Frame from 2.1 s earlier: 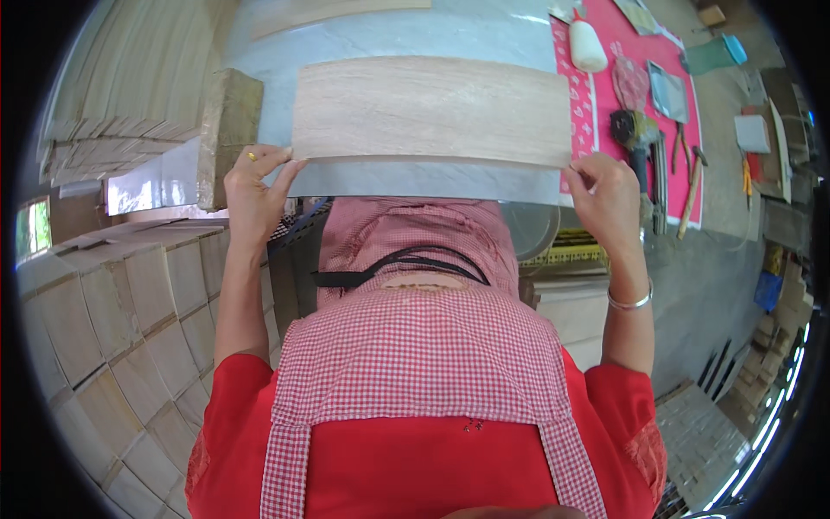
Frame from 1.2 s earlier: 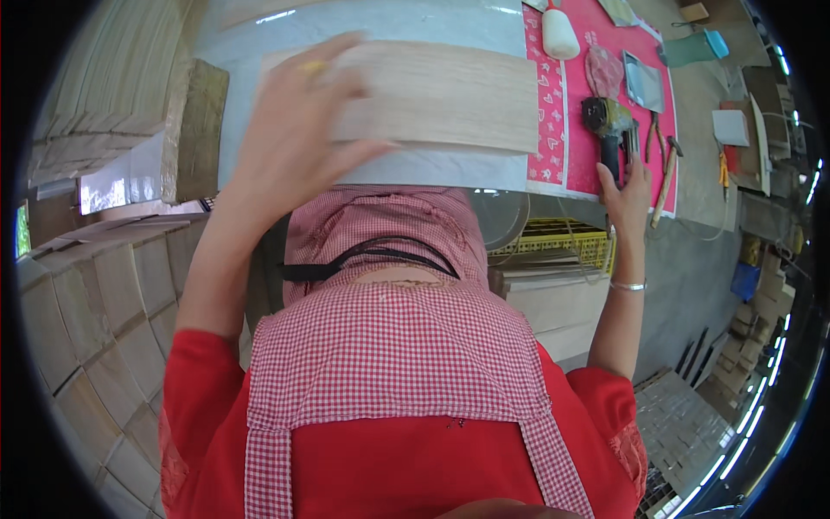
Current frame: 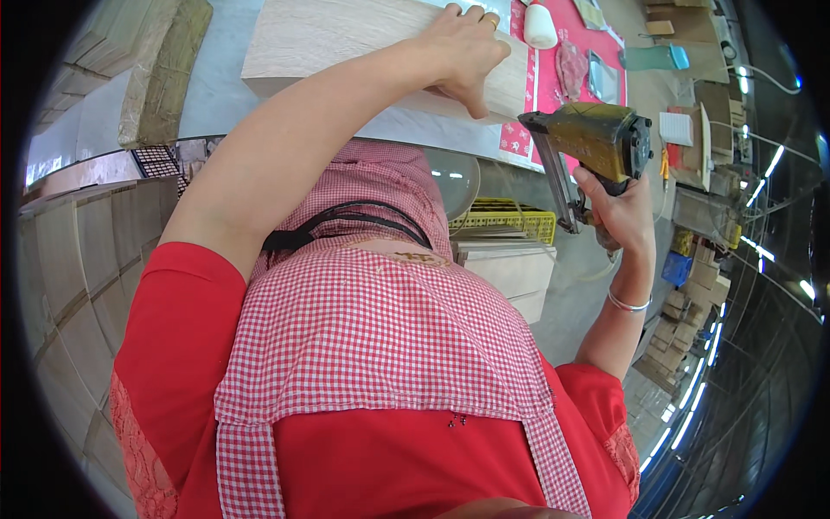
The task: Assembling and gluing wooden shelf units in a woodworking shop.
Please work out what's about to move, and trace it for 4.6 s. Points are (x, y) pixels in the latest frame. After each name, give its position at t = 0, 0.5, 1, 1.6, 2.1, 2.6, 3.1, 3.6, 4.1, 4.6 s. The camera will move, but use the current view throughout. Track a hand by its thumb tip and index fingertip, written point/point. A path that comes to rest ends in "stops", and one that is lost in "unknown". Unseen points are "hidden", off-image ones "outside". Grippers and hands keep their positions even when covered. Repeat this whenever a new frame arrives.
long light wooden box: (376, 45) (376, 44) (387, 56) (399, 59) (386, 57) (357, 40) (367, 32) (274, 69) (346, 34) (374, 49)
yellow pneumatic nail gun: (594, 153) (587, 156) (571, 147) (520, 128) (504, 124) (360, 97) (341, 81) (420, 108) (567, 155) (554, 150)
left hand: (471, 102)/(487, 55) (476, 107)/(486, 55) (313, 91)/(324, 14) (341, 93)/(345, 29) (336, 81)/(337, 20) (305, 96)/(311, 34) (312, 88)/(311, 33) (267, 204)/(201, 126) (285, 32)/(263, 14) outside
right hand: (577, 168)/(586, 163) (566, 173)/(574, 177) (558, 168)/(567, 167) (522, 163)/(535, 166) (511, 161)/(526, 172) (420, 152)/(443, 136) (403, 150)/(421, 110) (446, 167)/(456, 122) (552, 174)/(565, 154) (531, 186)/(545, 151)

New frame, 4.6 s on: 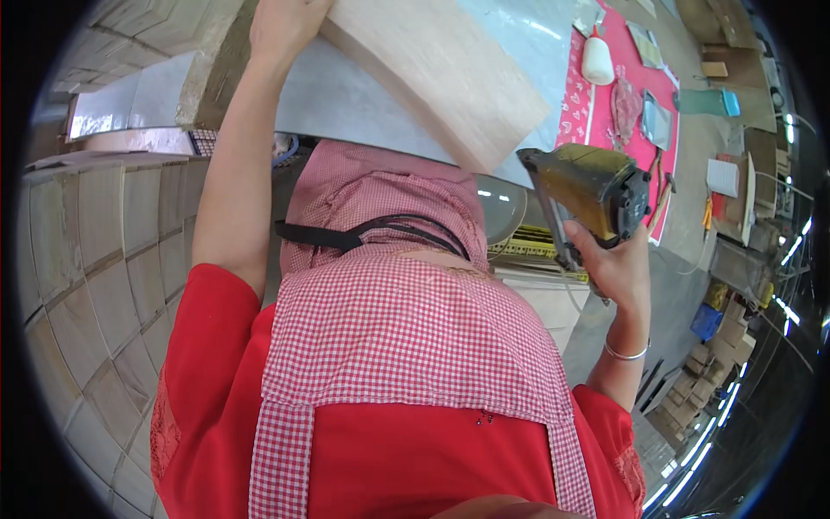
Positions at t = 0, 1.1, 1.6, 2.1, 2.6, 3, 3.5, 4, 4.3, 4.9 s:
long light wooden box: (428, 71) (419, 71) (430, 92) (431, 95) (432, 90) (432, 85) (468, 92) (466, 91) (475, 96) (481, 98)
yellow pneumatic nail gun: (586, 197) (588, 190) (594, 173) (592, 167) (595, 168) (607, 185) (636, 202) (631, 208) (626, 208) (599, 199)
right hand: (564, 227)/(583, 194) (569, 224)/(581, 196) (579, 211)/(592, 173) (579, 202)/(592, 172) (583, 204)/(596, 172) (584, 208)/(597, 201) (624, 213)/(627, 222) (614, 219)/(617, 226) (602, 225)/(611, 224) (570, 223)/(583, 220)

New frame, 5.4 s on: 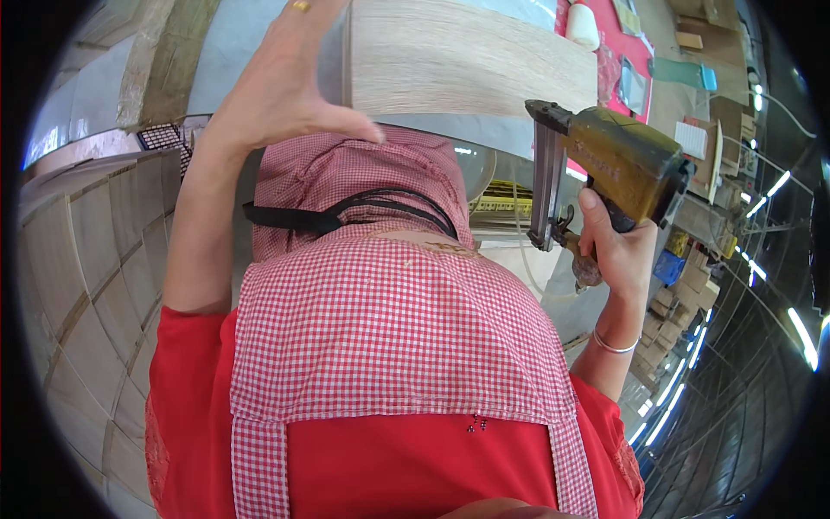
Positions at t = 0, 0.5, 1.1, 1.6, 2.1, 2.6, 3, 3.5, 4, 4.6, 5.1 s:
long light wooden box: (469, 60) (465, 55) (475, 52) (463, 35) (463, 35) (463, 36) (477, 53) stops
yellow pneumatic nail gun: (610, 171) (522, 156) (517, 170) (511, 94) (503, 78) (508, 74) (534, 88) (635, 142) (606, 129) stops
left hand: (392, 126)/outside (383, 119)/outside (389, 106)/(387, 0) (390, 114)/outside unknown
right hand: (580, 191)/(583, 192) (485, 211)/(503, 173) (470, 219)/(491, 189) (475, 144)/(500, 128) (472, 128)/(498, 111) (476, 122)/(501, 114) (509, 130)/(527, 128) (617, 172)/(653, 162) (581, 123)/(614, 129) (441, 158)/(466, 126) (375, 151)/(382, 121)

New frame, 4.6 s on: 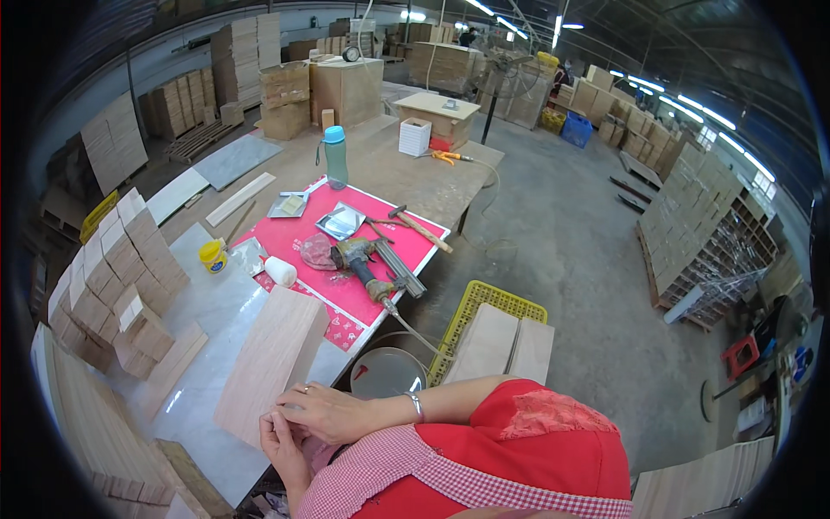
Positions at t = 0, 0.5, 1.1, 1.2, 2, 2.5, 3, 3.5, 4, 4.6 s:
left hand: (271, 412)/(285, 422) (263, 443)/(278, 456) (268, 446)/(280, 460) (269, 446)/(281, 460) (272, 451)/(281, 450) (269, 457)/(282, 460) (279, 464)/(273, 457) (292, 470)/(282, 463) (290, 475)/(285, 477) (286, 464)/(294, 462)
right hand: (303, 431)/(282, 415) (297, 456)/(279, 446) (302, 458)/(280, 444) (303, 458)/(280, 444) (309, 464)/(273, 452) (319, 465)/(277, 448) (318, 465)/(280, 445) (323, 466)/(288, 458) (324, 469)/(291, 464) (320, 471)/(284, 449)

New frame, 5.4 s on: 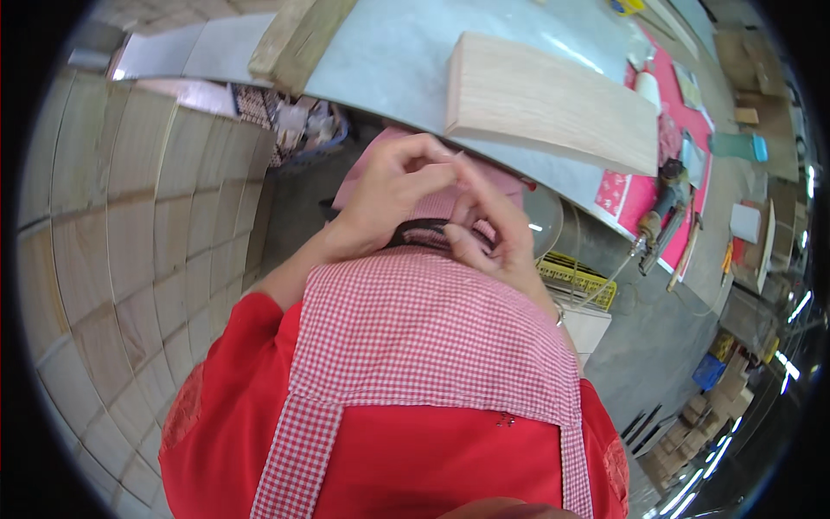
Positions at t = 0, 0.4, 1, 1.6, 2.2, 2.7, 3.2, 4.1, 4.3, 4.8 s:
long light wooden box: (555, 104) (547, 106) (558, 71) (506, 76) (506, 76) (506, 76) (506, 76) (506, 76) (493, 91) (504, 63)
left hand: (451, 171)/(456, 173) (340, 110)/(346, 132) (371, 5)/(404, 12) (333, 113)/(348, 132) (406, 128)/(407, 118) (479, 186)/(471, 188) (472, 166)/(461, 162) (575, 87)/(590, 72) (566, 94)/(575, 82) (578, 86)/(601, 75)
right hand: (451, 231)/(461, 160) (648, 173)/(639, 174) (690, 170)/(663, 145) (638, 124)/(638, 145) (538, 93)/(578, 87) (468, 189)/(493, 134) (490, 165)/(516, 88) (615, 126)/(602, 144) (600, 117)/(592, 137) (655, 193)/(675, 196)

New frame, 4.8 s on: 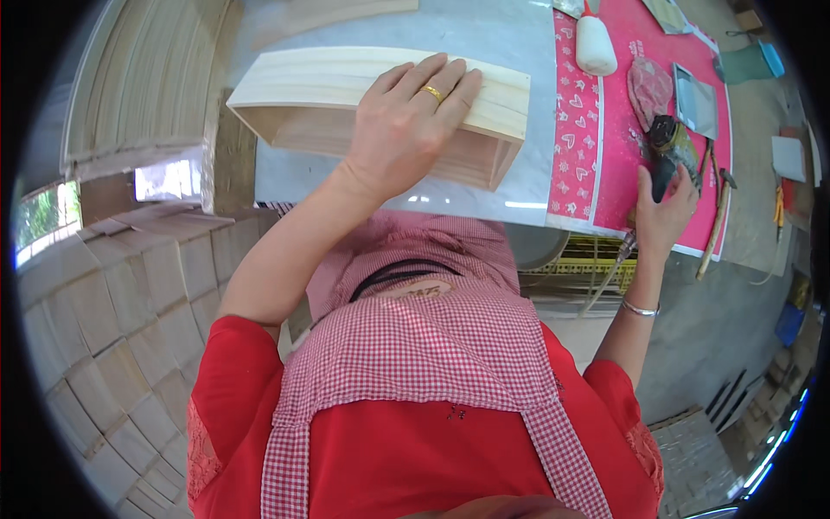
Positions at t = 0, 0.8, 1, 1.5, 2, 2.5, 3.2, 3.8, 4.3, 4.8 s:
long light wooden box: (376, 114) (375, 132) (386, 130) (387, 131) (388, 132) (383, 125) (372, 110) (417, 59) (425, 93) (330, 78)
yellow pneumatic nail gun: (668, 156) (691, 191) (654, 227) (623, 213) (620, 202) (670, 185) hidden hidden hidden hidden
left hand: (447, 104)/(471, 73) (483, 139)/(483, 77) (482, 138)/(472, 75) (489, 137)/(479, 80) (491, 145)/(491, 87) (472, 141)/(468, 91) (385, 225)/(387, 222) (351, 211)/(353, 205) (350, 218)/(351, 212) (273, 277)/(269, 270)
right hand: (648, 168)/(678, 163) (663, 226)/(687, 200) (638, 258)/(660, 217) (609, 256)/(624, 209) (611, 251)/(625, 201) (648, 220)/(666, 180) (601, 119)/(639, 76) (498, 56)/(510, 50) (496, 79)/(502, 77) outside

